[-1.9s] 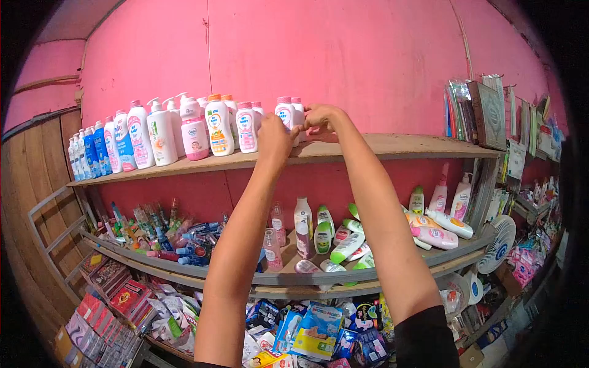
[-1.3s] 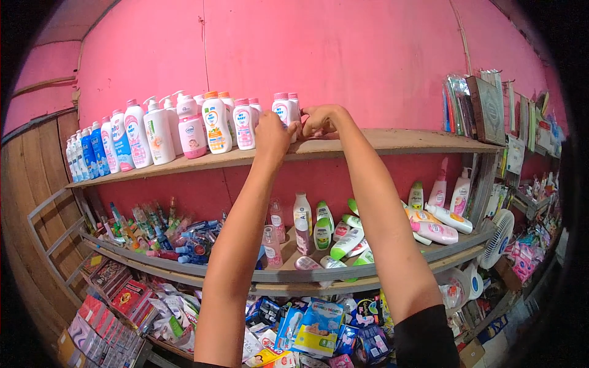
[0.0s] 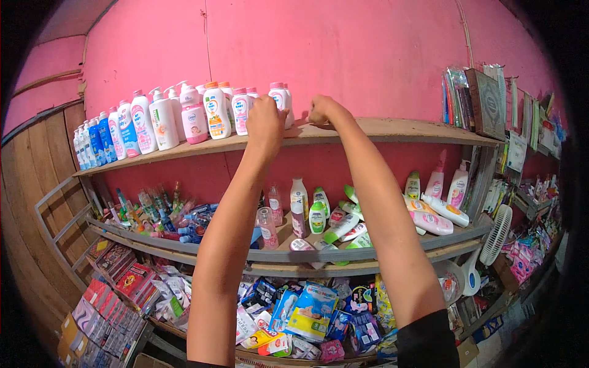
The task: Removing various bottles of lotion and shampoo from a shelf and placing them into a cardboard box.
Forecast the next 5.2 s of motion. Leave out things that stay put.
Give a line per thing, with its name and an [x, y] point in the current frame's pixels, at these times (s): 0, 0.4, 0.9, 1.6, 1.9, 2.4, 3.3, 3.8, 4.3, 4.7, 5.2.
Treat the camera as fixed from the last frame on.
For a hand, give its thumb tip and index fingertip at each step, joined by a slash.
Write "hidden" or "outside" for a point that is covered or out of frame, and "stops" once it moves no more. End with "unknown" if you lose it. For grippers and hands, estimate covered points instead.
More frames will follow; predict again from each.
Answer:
left hand: [287, 109]/[270, 109] [278, 124]/[265, 128] [191, 259]/[197, 267] outside outside outside outside outside outside outside outside
right hand: [312, 122]/[317, 121] [319, 112]/[324, 111] [203, 236]/[208, 237] outside outside outside outside outside outside outside outside

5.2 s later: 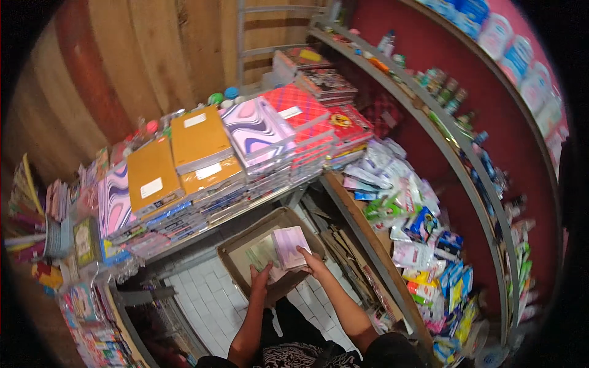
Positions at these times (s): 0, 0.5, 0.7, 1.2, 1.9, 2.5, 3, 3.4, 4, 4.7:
green and white box: [264, 258] [349, 262] [396, 271] [502, 296] hidden hidden hidden hidden hidden hidden
purple and white box: [292, 247] [388, 263] [434, 281] [503, 324] hidden hidden hidden hidden hidden hidden
left hand: [273, 263]/[260, 261] [341, 268]/[337, 255] [385, 274]/[384, 263] [494, 289]/[496, 277] unknown
right hand: [299, 249]/[300, 254] [391, 268]/[382, 264] [431, 286]/[425, 280] [497, 328]/[495, 320] unknown

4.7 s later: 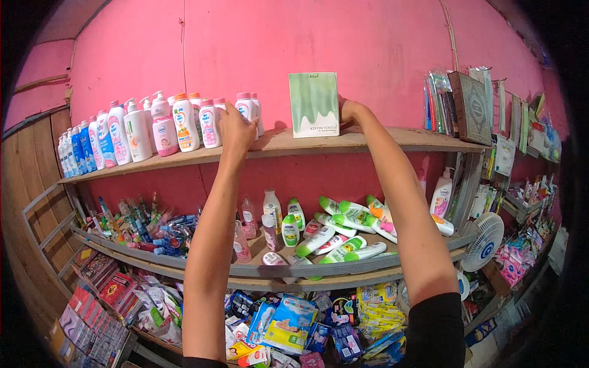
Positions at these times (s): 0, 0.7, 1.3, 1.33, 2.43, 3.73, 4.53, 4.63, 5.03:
white Lovely pump bottle with orange label: [440, 224] [440, 224] [440, 224] [440, 224] [440, 224] [433, 217] [431, 220] [429, 218] [429, 215]
left hand: [256, 117]/[234, 108] [268, 122]/[246, 118] [249, 125]/[225, 122] [254, 125]/[229, 121] [334, 217]/[332, 211] [425, 212]/[419, 212] [439, 202]/[428, 200] [435, 198]/[427, 196] [427, 191]/[417, 188]
right hand: [333, 120]/[333, 119] [347, 124]/[345, 124] [332, 124]/[328, 125] [336, 123]/[332, 122] [390, 140]/[392, 135] [430, 222]/[435, 212] [429, 229]/[431, 222] [423, 226]/[427, 218] [417, 228]/[424, 217]

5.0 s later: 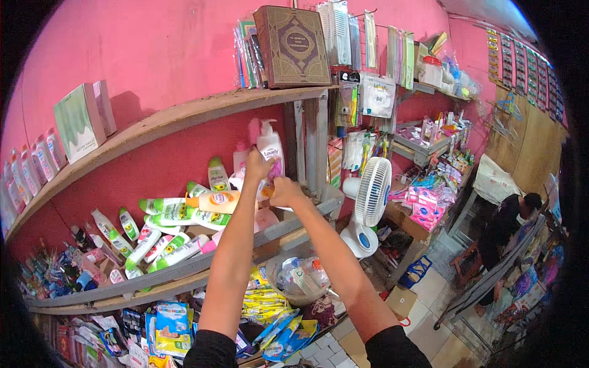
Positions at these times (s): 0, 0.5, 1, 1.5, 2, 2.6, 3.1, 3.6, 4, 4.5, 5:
white Lovely pump bottle with pink label: [271, 155] [238, 161] [169, 217] [133, 308] outside hidden hidden hidden hidden hidden hidden
white Lovely pump bottle with orange label: [266, 191] [282, 188] [266, 177] [190, 257] [129, 353] outside outside hidden outside outside outside
left hand: [274, 158]/[262, 158] [240, 152]/[230, 148] [162, 193]/[173, 192] [135, 273]/[148, 268] outside/[130, 366] unknown
right hand: [265, 204]/[275, 189] [283, 203]/[278, 172] [270, 191]/[279, 163] [185, 237]/[185, 245] [113, 332]/[123, 351] outside unknown

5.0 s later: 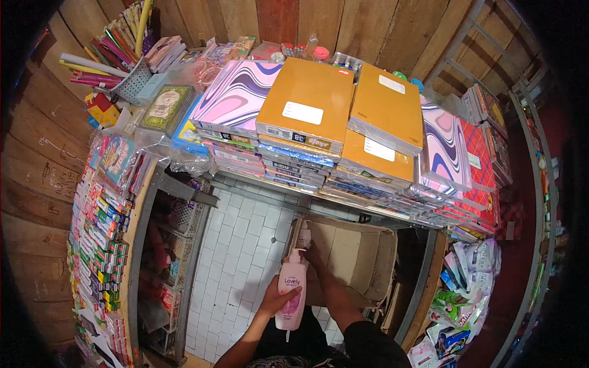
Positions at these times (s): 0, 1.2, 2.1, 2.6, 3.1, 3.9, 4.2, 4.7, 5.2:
white Lovely pump bottle with pink label: [291, 293] [308, 248] [303, 248] stops
left hand: [301, 288]/[291, 279] [311, 278]/[309, 270] [302, 277]/[300, 272] [302, 279]/[301, 275] [318, 282]/[315, 277] [411, 324]/[409, 323] outside unknown
right hand: [298, 248]/[309, 239] [302, 239]/[307, 236] [300, 239]/[310, 233] [299, 242]/[309, 235] [314, 254]/[316, 253] [427, 337]/[427, 334] outside unknown

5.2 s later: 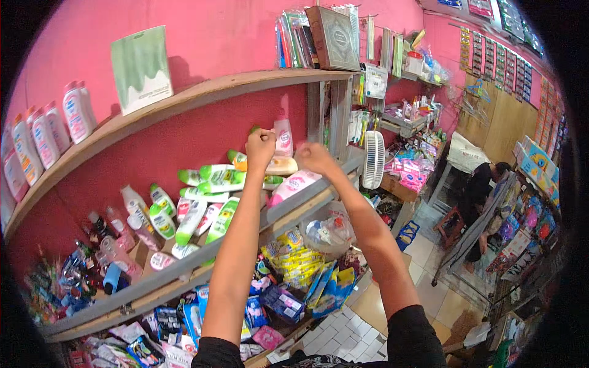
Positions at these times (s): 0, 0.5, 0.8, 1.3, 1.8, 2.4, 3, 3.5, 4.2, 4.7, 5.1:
pink pump lotion bottle: [283, 134] [281, 135] [277, 141] [269, 135] [273, 138] [155, 229] outside hidden outside outside outside
pink pump lotion bottle: [294, 186] [292, 186] [296, 181] [324, 133] [310, 127] [219, 183] outside hidden hidden outside outside
left hand: [270, 131]/[270, 136] [281, 132]/[262, 126] [284, 137]/[266, 129] [270, 126]/[259, 120] [275, 130]/[264, 123] [135, 210]/[130, 201] unknown
right hand: [299, 154]/[300, 152] [302, 197]/[281, 185] [303, 196]/[295, 184] [314, 146]/[313, 136] [299, 139]/[297, 126] [207, 191]/[206, 164] outside unknown

